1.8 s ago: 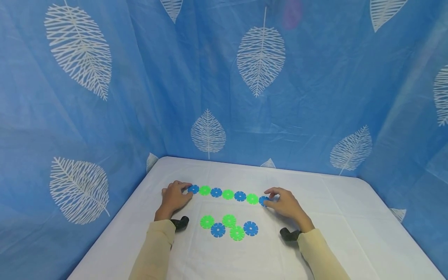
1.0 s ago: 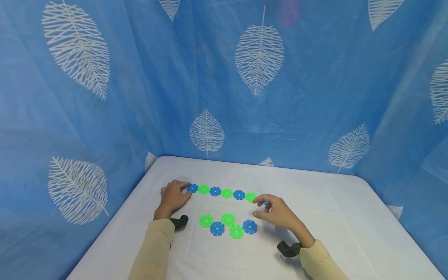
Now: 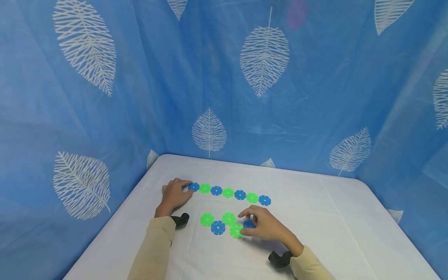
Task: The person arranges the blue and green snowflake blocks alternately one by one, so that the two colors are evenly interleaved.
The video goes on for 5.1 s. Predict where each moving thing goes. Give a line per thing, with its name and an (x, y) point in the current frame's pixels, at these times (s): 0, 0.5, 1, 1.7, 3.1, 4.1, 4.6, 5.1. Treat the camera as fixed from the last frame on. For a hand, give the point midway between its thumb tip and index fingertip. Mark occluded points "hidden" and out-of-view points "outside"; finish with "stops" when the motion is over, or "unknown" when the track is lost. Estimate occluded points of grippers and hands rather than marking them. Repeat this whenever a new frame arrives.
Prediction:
green snowflake block: (237, 231) (237, 232) (237, 231) (237, 232) (238, 230) (261, 200) (278, 190) (281, 193)
right hand: (241, 226) (238, 233) (238, 233) (238, 234) (238, 233) (263, 202) (280, 193) (283, 196)

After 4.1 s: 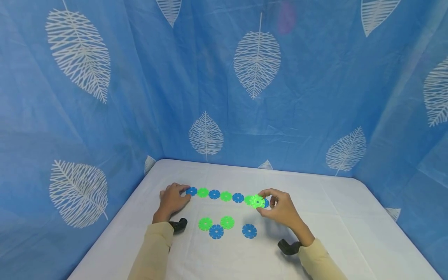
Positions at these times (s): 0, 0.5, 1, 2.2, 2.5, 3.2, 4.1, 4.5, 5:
green snowflake block: (258, 201) (275, 191) (278, 194) (277, 203) stops
right hand: (260, 204) (277, 194) (280, 197) (279, 205) (279, 205) (279, 202) (274, 191) (265, 199) (256, 213)

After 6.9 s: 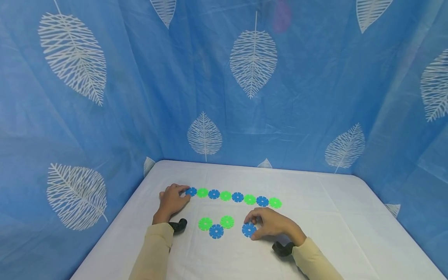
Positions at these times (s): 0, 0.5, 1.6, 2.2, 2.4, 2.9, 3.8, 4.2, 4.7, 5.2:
blue snowflake block: (249, 229) (248, 230) (249, 230) (259, 213) (265, 204) (277, 193) (290, 199) (289, 202) stops
right hand: (250, 233) (250, 234) (251, 233) (260, 216) (266, 207) (278, 196) (290, 200) (290, 203) stops

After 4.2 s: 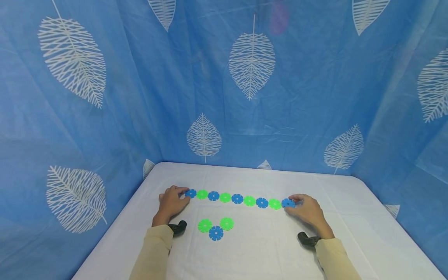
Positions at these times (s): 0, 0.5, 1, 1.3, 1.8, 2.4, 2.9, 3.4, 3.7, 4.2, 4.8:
right hand: (289, 204) (289, 205) (289, 206) (289, 206) (286, 196) (271, 187) (251, 192) (235, 208) (231, 214) (229, 222) (228, 225)

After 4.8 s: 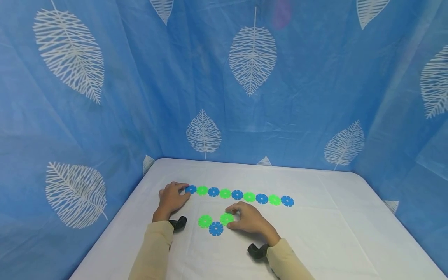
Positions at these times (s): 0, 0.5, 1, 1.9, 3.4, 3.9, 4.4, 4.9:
green snowflake block: (227, 219) (227, 220) (227, 219) (228, 217) (273, 189) (288, 186) (296, 188) (300, 194)
right hand: (228, 221) (228, 222) (228, 222) (228, 220) (275, 193) (290, 189) (299, 191) (302, 196)

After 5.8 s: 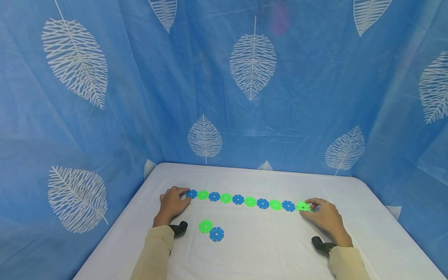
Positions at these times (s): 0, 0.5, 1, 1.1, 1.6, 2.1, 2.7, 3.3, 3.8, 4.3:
right hand: (305, 208) (305, 209) (305, 209) (305, 210) (305, 209) (305, 201) (298, 188) (272, 191) (253, 193) (229, 203)

